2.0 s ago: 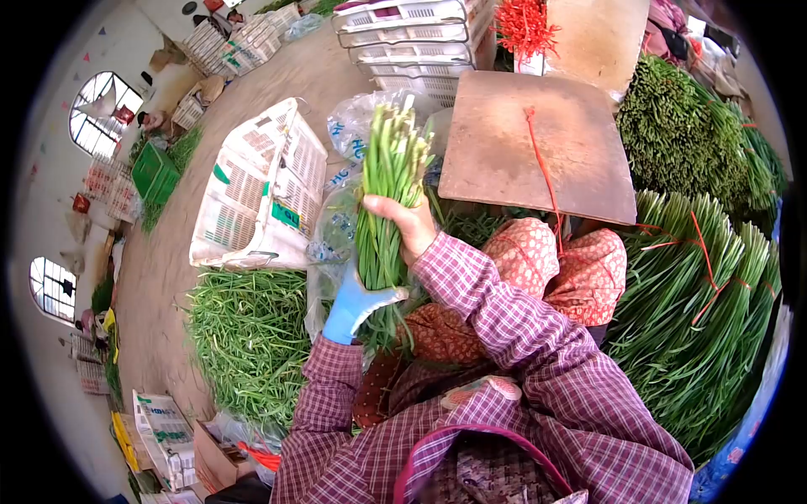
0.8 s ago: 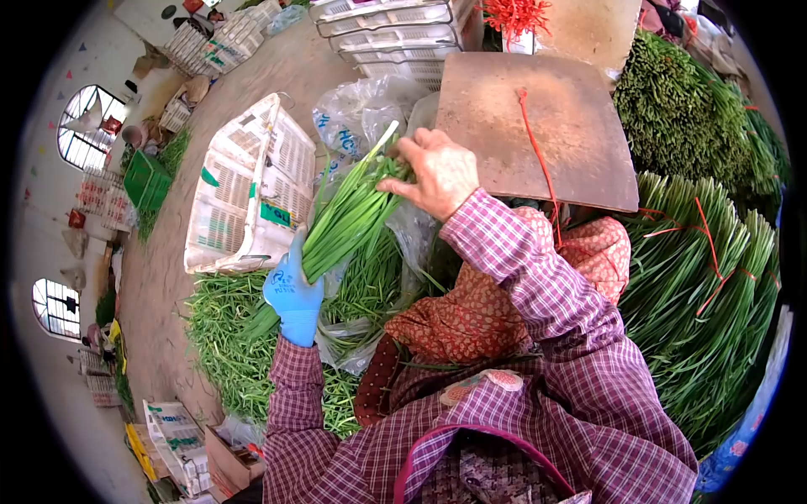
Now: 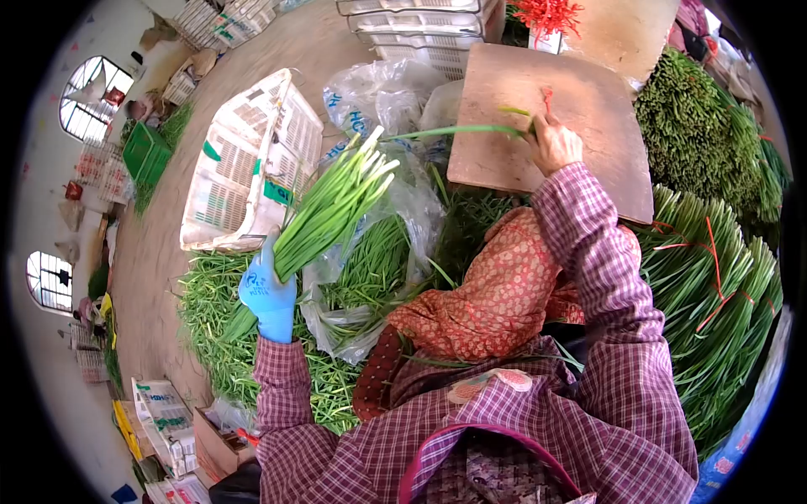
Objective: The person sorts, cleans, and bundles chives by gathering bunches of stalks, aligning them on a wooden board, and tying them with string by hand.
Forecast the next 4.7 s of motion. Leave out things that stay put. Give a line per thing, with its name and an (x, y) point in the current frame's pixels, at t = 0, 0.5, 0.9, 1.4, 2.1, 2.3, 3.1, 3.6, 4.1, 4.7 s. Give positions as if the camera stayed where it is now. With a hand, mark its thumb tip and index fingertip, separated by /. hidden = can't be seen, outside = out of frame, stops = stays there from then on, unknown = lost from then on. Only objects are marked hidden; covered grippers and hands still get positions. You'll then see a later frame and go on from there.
bunch of green chives: (323, 214) (338, 205) (343, 210) (349, 233) (317, 208) (329, 205) (342, 201) (344, 201) (314, 219) (338, 209)
single yellowish chive stalk: (507, 127) (566, 162) stops
left hand: (289, 258)/(275, 228) (291, 254)/(285, 215) (304, 259)/(290, 219) (304, 260)/(292, 228) (294, 257)/(272, 234) (303, 253)/(281, 227) (314, 245)/(296, 213) (317, 245)/(298, 210) (285, 268)/(268, 240) (308, 264)/(291, 233)
right hand: (524, 131)/(537, 131) (385, 164)/(421, 153) (443, 152)/(457, 149) (429, 174)/(411, 157) (462, 241)/(460, 239) (404, 210)/(425, 196) (380, 205)/(417, 184) (394, 188)/(408, 188) (489, 159)/(501, 163) (417, 196)/(418, 167)

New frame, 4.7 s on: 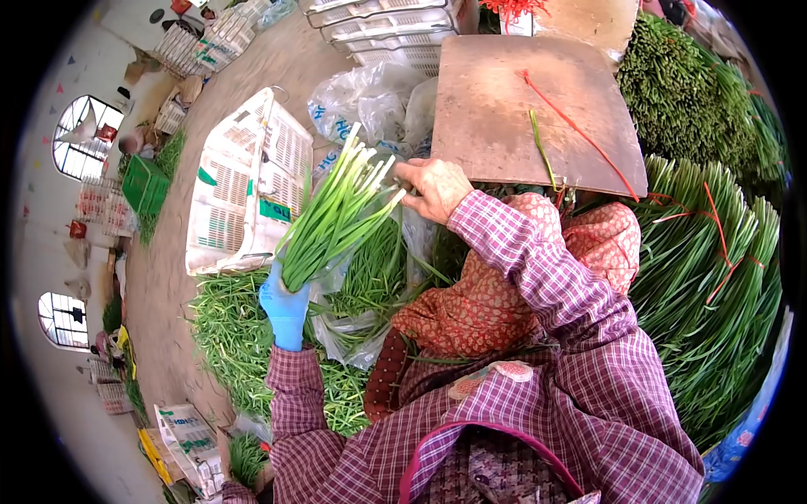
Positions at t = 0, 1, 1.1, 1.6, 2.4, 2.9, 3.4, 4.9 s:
bunch of green chives: (325, 220) (317, 243) (327, 240) (342, 243) (346, 249) (348, 246) (352, 242) (341, 253)
left hand: (304, 276)/(283, 249) (321, 296)/(331, 296) (331, 295)/(341, 293) (346, 297)/(352, 297) (345, 303)/(354, 291) (352, 304)/(356, 292) (355, 305)/(359, 286) (348, 313)/(355, 309)
right hand: (398, 199)/(395, 170) (422, 182)/(438, 171) (371, 192)/(391, 178) (434, 176)/(435, 162) (489, 128)/(496, 122) (393, 213)/(391, 191) (389, 205)/(397, 189) (431, 175)/(437, 160)

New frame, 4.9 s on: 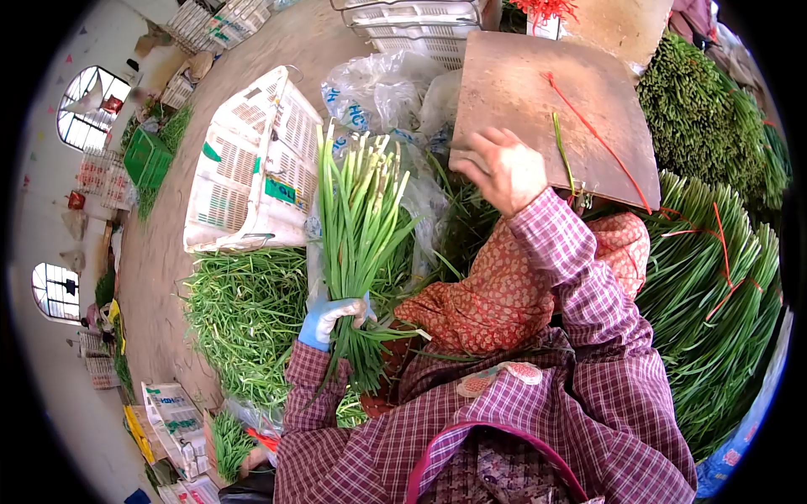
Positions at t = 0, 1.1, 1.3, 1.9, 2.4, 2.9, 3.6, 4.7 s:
bunch of green chives: (353, 239) (377, 236) (378, 235) (379, 237) (383, 235) (377, 234) (385, 232) (373, 232)
left hand: (357, 302)/(362, 298) (375, 299)/(374, 278) (376, 296)/(375, 276) (376, 300)/(377, 270) (379, 297)/(385, 277) (371, 296)/(378, 274) (384, 294)/(381, 273) (374, 288)/(365, 264)
right hand: (458, 166)/(464, 151) (407, 181)/(408, 170) (412, 189)/(407, 177) (412, 198)/(409, 189) (411, 186)/(409, 176) (493, 139)/(490, 132) (414, 175)/(418, 160) (433, 176)/(442, 163)

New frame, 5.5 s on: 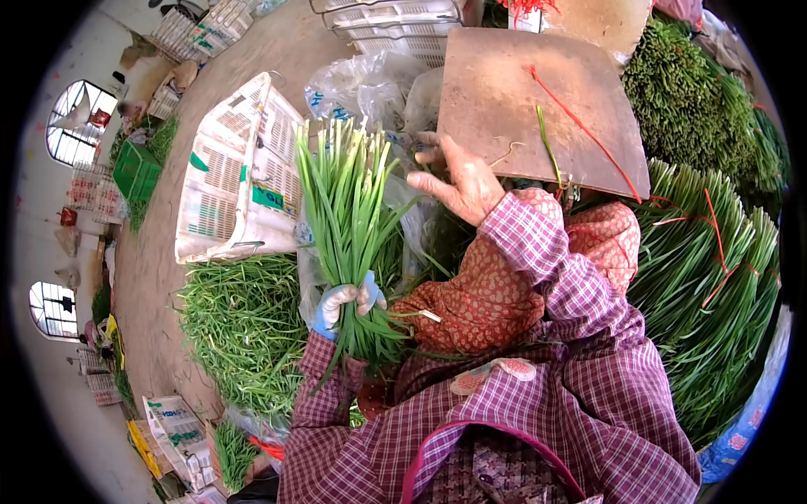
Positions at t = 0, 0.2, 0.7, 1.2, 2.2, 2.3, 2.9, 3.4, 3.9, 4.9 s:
bunch of green chives: (348, 233) (359, 223) (420, 233) (397, 267) (424, 271) (425, 271) (434, 273) (440, 277) (450, 289) (295, 194)
left hand: (348, 286)/(361, 301) (360, 280)/(374, 296) (431, 311)/(454, 269) (334, 222)/(364, 153) (417, 216)/(426, 202) (425, 225)/(432, 210) (438, 228)/(439, 206) (429, 235)/(434, 208) (406, 234)/(415, 196) (208, 138)/(228, 127)
right hand: (412, 180)/(426, 139) (402, 213)/(413, 168) (418, 203)/(386, 199) (382, 244)/(365, 244) (374, 167)/(386, 140) (381, 138)/(393, 130) (375, 176)/(393, 141) (367, 195)/(360, 158) (372, 231)/(364, 214) (473, 202)/(447, 187)

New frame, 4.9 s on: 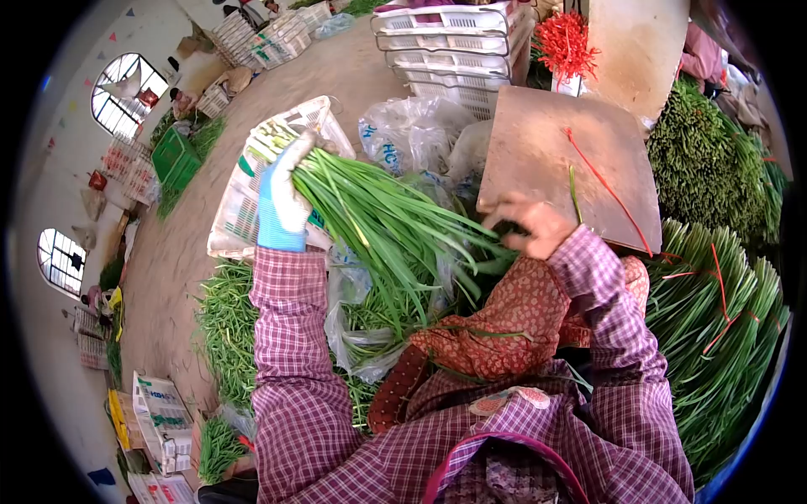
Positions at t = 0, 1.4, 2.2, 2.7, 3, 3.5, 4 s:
bunch of green chives: (366, 208) (440, 206) (392, 157) (336, 152) (426, 145) (638, 127) (644, 199)
left hand: (299, 140)/(317, 136) (538, 218)/(541, 210) (333, 63)/(354, 30) (241, 74)/(248, 61) (450, 84)/(427, 49) (608, 71)/(557, 9) (554, 137)/(555, 129)
right hand: (511, 241)/(491, 225) (476, 266)/(482, 214) (454, 269)/(456, 223) (518, 184)/(530, 153) (389, 217)/(442, 101) (600, 125)/(612, 103) (629, 190)/(638, 172)

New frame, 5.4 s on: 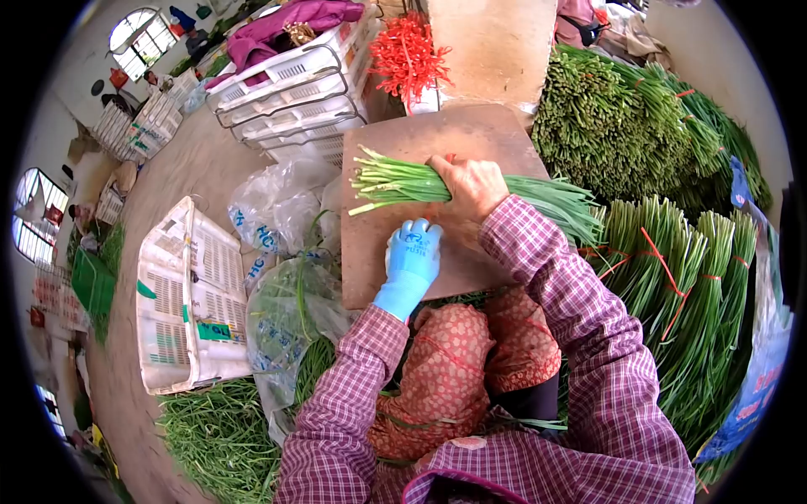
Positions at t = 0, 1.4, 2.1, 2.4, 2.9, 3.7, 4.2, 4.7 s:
bunch of green chives: (477, 192) (472, 198) (459, 196) (459, 197) (457, 201) (458, 196) (454, 197) (427, 235)
red tying string: (426, 224) (435, 255) stops
left hand: (435, 245)/(438, 236) (432, 243)/(413, 179) (361, 237)/(352, 216) (382, 213)/(378, 196) (348, 219)/(345, 210) (393, 235)/(388, 203) (353, 230)/(342, 210) (303, 397)/(302, 389)
right hand: (442, 192)/(442, 169) (473, 229)/(475, 176) (435, 218)/(429, 191) (430, 211)/(429, 187) (427, 216)/(420, 188) (426, 215)/(421, 188) (428, 214)/(421, 186) (353, 252)/(345, 219)

